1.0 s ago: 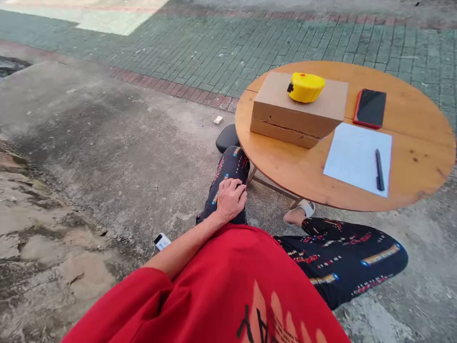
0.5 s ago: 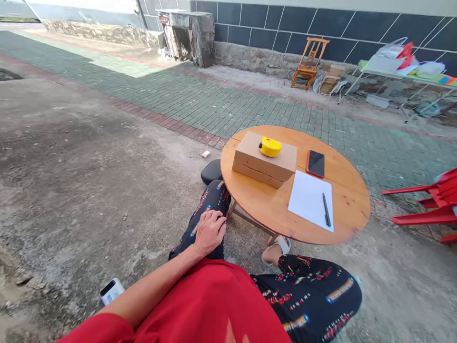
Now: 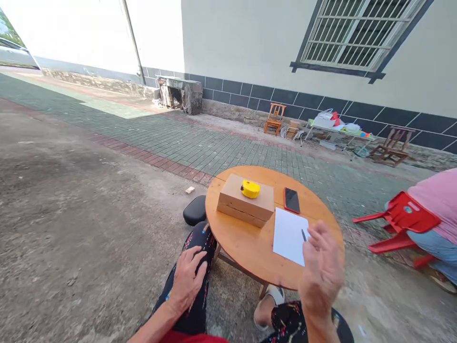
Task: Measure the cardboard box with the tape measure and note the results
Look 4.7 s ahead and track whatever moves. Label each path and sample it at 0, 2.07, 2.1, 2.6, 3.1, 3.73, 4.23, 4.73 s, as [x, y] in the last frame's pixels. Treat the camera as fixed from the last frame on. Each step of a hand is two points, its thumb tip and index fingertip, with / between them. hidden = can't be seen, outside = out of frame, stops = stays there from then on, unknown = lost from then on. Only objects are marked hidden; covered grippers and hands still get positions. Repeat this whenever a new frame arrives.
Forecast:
brown cardboard box: [245, 201] [245, 201] [245, 201] [243, 198] [246, 205] [247, 220] [251, 213] [251, 213]
yellow tape measure: [250, 189] [250, 189] [250, 189] [256, 191] [303, 213] [296, 224] [318, 260] [266, 293]
left hand: [203, 261]/[207, 253] [206, 234]/[207, 229] [206, 231]/[207, 225] [229, 188]/[229, 185] [223, 203]/[221, 193] [222, 223]/[220, 213] [212, 229]/[209, 222] [245, 278]/[237, 286]

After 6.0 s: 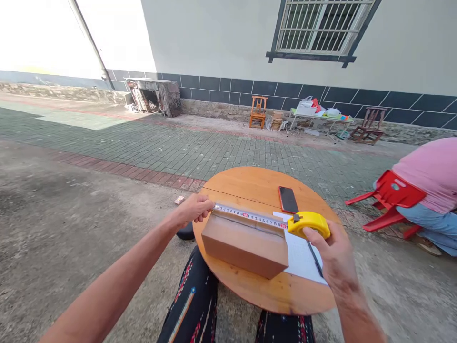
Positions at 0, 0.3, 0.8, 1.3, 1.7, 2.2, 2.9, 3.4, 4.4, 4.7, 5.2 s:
yellow tape measure: [308, 225] [308, 226] [306, 226] [305, 228] [312, 231] [276, 266] [246, 264] [236, 268] stops
left hand: [214, 206]/[207, 212] [217, 207]/[208, 213] [219, 205]/[218, 207] [219, 206]/[211, 214] [214, 197]/[209, 204] [244, 196]/[239, 205] [253, 208]/[250, 213] stops
right hand: [304, 224]/[309, 219] [304, 225]/[307, 220] [303, 226]/[304, 223] [302, 229]/[305, 223] [307, 237]/[313, 226] [268, 272]/[280, 244] [231, 271]/[256, 242] [222, 275]/[248, 243] [222, 278]/[247, 246] [222, 278]/[247, 247] [225, 276]/[248, 246]

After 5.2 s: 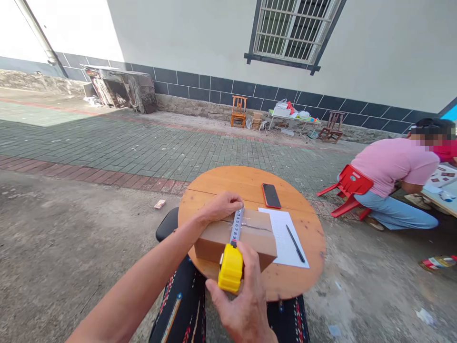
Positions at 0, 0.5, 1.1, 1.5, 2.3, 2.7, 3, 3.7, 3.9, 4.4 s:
brown cardboard box: [236, 238] [241, 238] [230, 211] [232, 212] stops
yellow tape measure: [231, 268] [281, 300] [336, 310] [315, 297] [274, 300] [259, 307] [270, 301] [265, 258] [249, 246] [238, 235]
left hand: [241, 205]/[240, 211] [242, 232]/[245, 222] [240, 190]/[235, 193] unknown
right hand: [218, 276]/[239, 244] [258, 307]/[284, 269] [281, 317]/[323, 284] [282, 304]/[309, 273] [268, 313]/[272, 284] [258, 319]/[261, 288] [267, 313]/[267, 287] [261, 267]/[268, 247] [241, 252]/[256, 228] [226, 244]/[244, 222]

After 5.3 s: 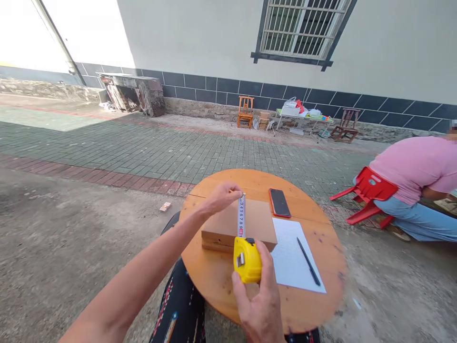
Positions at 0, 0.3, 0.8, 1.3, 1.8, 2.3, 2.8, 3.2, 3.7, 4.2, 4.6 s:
brown cardboard box: [239, 226] [239, 226] [239, 226] [239, 226] [218, 222] stops
yellow tape measure: [247, 259] [266, 268] [245, 218] [237, 213] stops
black pen: [308, 261] [308, 261] [308, 261] [308, 261] [308, 261] [306, 252] [337, 293] [352, 289] [330, 288] [369, 300] [346, 293]
left hand: [243, 196]/[242, 201] [234, 246]/[241, 244] [198, 279]/[202, 267] [203, 254]/[195, 236] [195, 239]/[183, 224] [229, 321]/[231, 300] [283, 322]/[288, 299] [271, 304]/[275, 284] [271, 301]/[273, 284] [279, 303]/[283, 289] [295, 315]/[300, 299]
right hand: [241, 269]/[258, 242] [260, 281]/[278, 250] [257, 231]/[239, 213] [274, 227]/[277, 215] [257, 240]/[255, 225] [310, 259]/[308, 258] [343, 287]/[327, 278] [346, 284]/[338, 277] [328, 286]/[320, 273] [354, 290]/[342, 277] [328, 279]/[318, 274]

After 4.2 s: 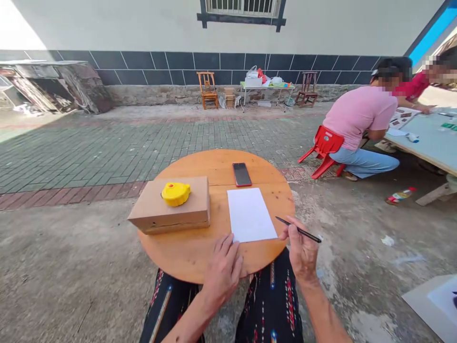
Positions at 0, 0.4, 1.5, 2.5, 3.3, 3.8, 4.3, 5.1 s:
black pen: [298, 230] [285, 230] [268, 226] [267, 227] [270, 227] [268, 227] [268, 227] [272, 227]
left hand: [237, 256]/[241, 244] [250, 260]/[255, 247] [254, 257]/[253, 242] stops
right hand: [289, 226]/[283, 220] [272, 224]/[267, 223] [254, 223]/[252, 229] [252, 225]/[251, 229] [255, 224]/[254, 229] stops

